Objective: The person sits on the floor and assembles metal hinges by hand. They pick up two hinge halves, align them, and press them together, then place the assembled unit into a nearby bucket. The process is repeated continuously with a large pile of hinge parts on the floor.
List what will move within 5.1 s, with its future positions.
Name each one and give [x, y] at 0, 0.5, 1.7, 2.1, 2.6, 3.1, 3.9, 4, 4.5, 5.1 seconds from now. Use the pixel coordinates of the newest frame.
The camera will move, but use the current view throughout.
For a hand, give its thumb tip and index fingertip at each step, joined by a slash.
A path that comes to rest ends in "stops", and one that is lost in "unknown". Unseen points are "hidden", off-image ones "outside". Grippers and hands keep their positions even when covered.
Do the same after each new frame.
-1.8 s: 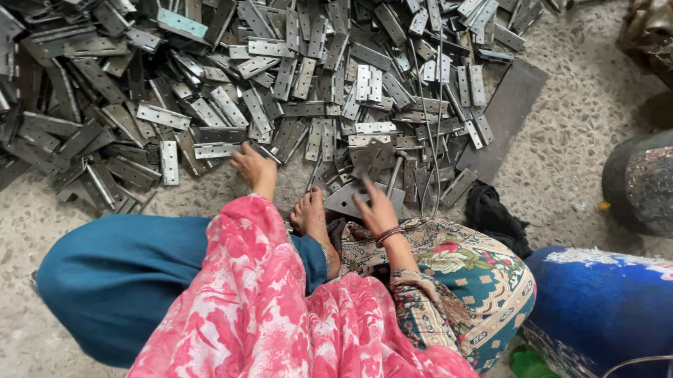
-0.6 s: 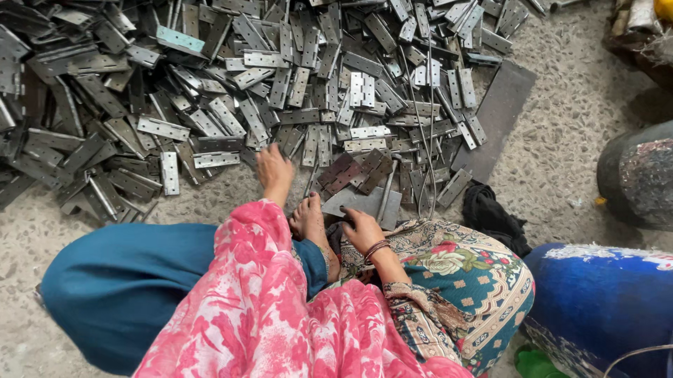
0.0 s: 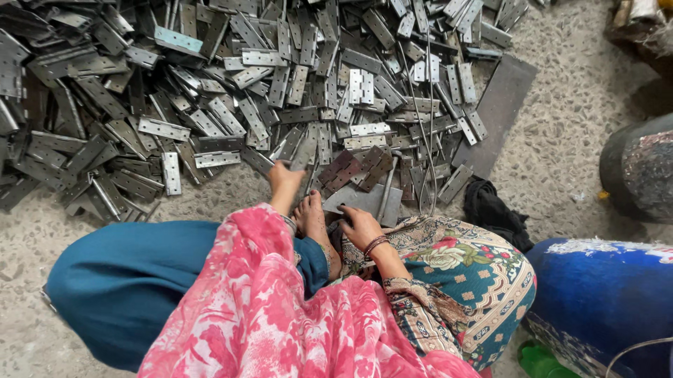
brownish steel hinge: [302, 155] [352, 197] [371, 194] [374, 163] [367, 167] [367, 167] [367, 167] [367, 167] hidden hidden
grey steel hinge: hidden [284, 155] [297, 142] [292, 142] [287, 146] [357, 208] [363, 198] [373, 193] [366, 168] [366, 168]
silver steel hinge: hidden hidden hidden hidden hidden [286, 149] [286, 149] [286, 149] [290, 145] [347, 203]
left hand: [304, 171]/[291, 165] [353, 196]/[349, 190] [293, 158]/[284, 147] [297, 158]/[283, 150] [294, 154]/[292, 151] [350, 207]/[353, 195] [314, 178]/[313, 164] [301, 169]/[296, 154] [285, 163]/[280, 153] [351, 200]/[348, 190]
right hand: [341, 222]/[340, 206] [348, 213]/[361, 190] [360, 211]/[360, 209] [357, 195]/[370, 178] [343, 220]/[342, 204] [369, 198]/[370, 188] [379, 195]/[376, 192] [384, 194]/[384, 185] [356, 202]/[351, 188] [348, 217]/[356, 194]

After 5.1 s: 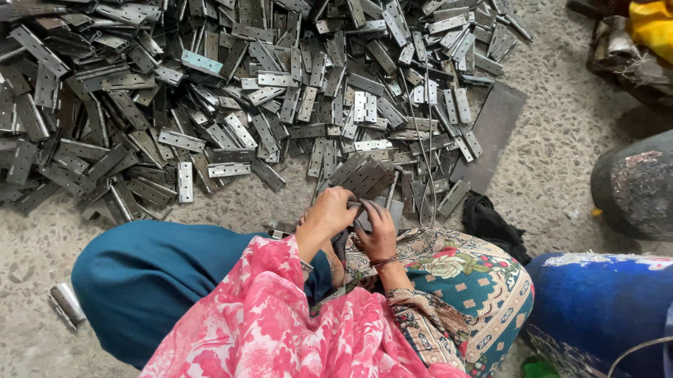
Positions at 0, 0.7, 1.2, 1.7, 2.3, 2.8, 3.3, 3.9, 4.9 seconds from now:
silver steel hinge: [355, 208] [354, 216] [361, 203] [378, 198] [374, 184] [374, 184] [374, 184] [374, 184] hidden
dark grey steel hinge: [268, 174] [268, 174] [268, 174] [268, 174] [262, 169] [344, 199] [347, 219] [350, 204] [380, 188]
left hand: [359, 205]/[357, 197] [359, 215]/[354, 199] [359, 202]/[359, 197] [342, 184]/[337, 181] [281, 179]/[249, 170] [343, 202]/[336, 193] [346, 204]/[334, 192] [346, 205]/[342, 189] [275, 135]/[274, 140]
right hand: [356, 222]/[364, 201] [353, 230]/[348, 229] [358, 217]/[357, 218] [384, 210]/[377, 211] [351, 220]/[354, 200] [348, 224]/[358, 202] [349, 234]/[349, 242] [361, 220]/[355, 225] [354, 219]/[354, 203]

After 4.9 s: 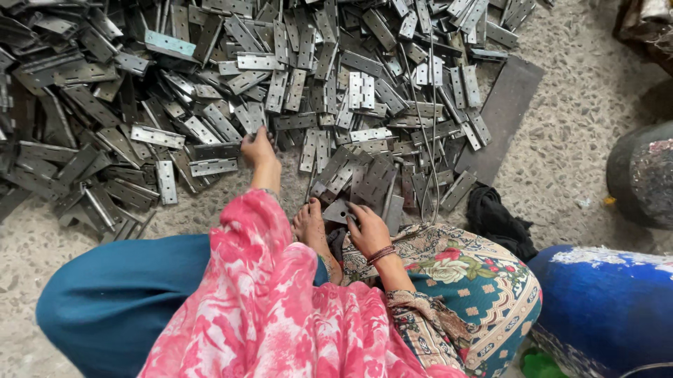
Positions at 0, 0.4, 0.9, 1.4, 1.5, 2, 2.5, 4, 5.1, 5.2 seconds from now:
steel hinge: [254, 121] [338, 207] [343, 229] [345, 213] [346, 210] [350, 210] [381, 195] [377, 192] hidden hidden
steel hinge: hidden [251, 128] [251, 128] [251, 128] [251, 128] [251, 128] [251, 128] [341, 223] [389, 180] [379, 175]
left hand: [263, 125]/[262, 130] [323, 201]/[326, 189] [330, 208]/[334, 195] [349, 204]/[341, 186] [350, 200]/[344, 183] [345, 198]/[343, 184] [337, 176]/[333, 165] [330, 218]/[347, 207] [284, 141]/[265, 121] [277, 138]/[254, 115]
right hand: [348, 218]/[349, 202] [357, 218]/[357, 198] [357, 236]/[347, 225] [350, 223]/[346, 216] [351, 219]/[347, 213] [361, 214]/[357, 211] [393, 204]/[395, 196] [348, 241]/[341, 225] [383, 202]/[395, 183] [370, 209]/[377, 187]

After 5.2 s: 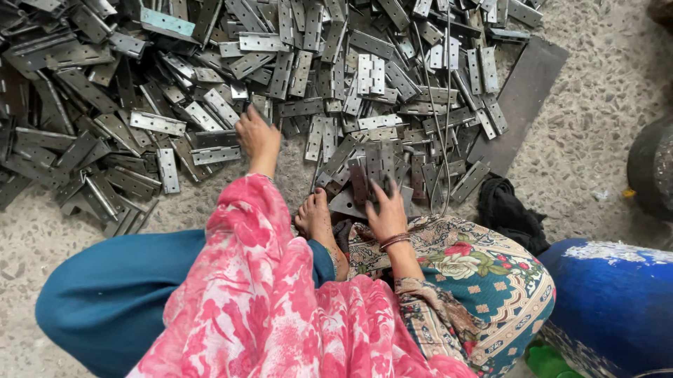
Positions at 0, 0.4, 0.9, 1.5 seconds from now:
shiny steel hinge: [261, 109] [257, 124] [331, 170] [405, 181]
left hand: [275, 128]/[251, 105] [263, 145]/[243, 125] [322, 173]/[322, 165] [332, 171]/[330, 161]
right hand: [371, 201]/[379, 178] [365, 202]/[370, 182] [359, 205]/[362, 189] [407, 191]/[409, 184]

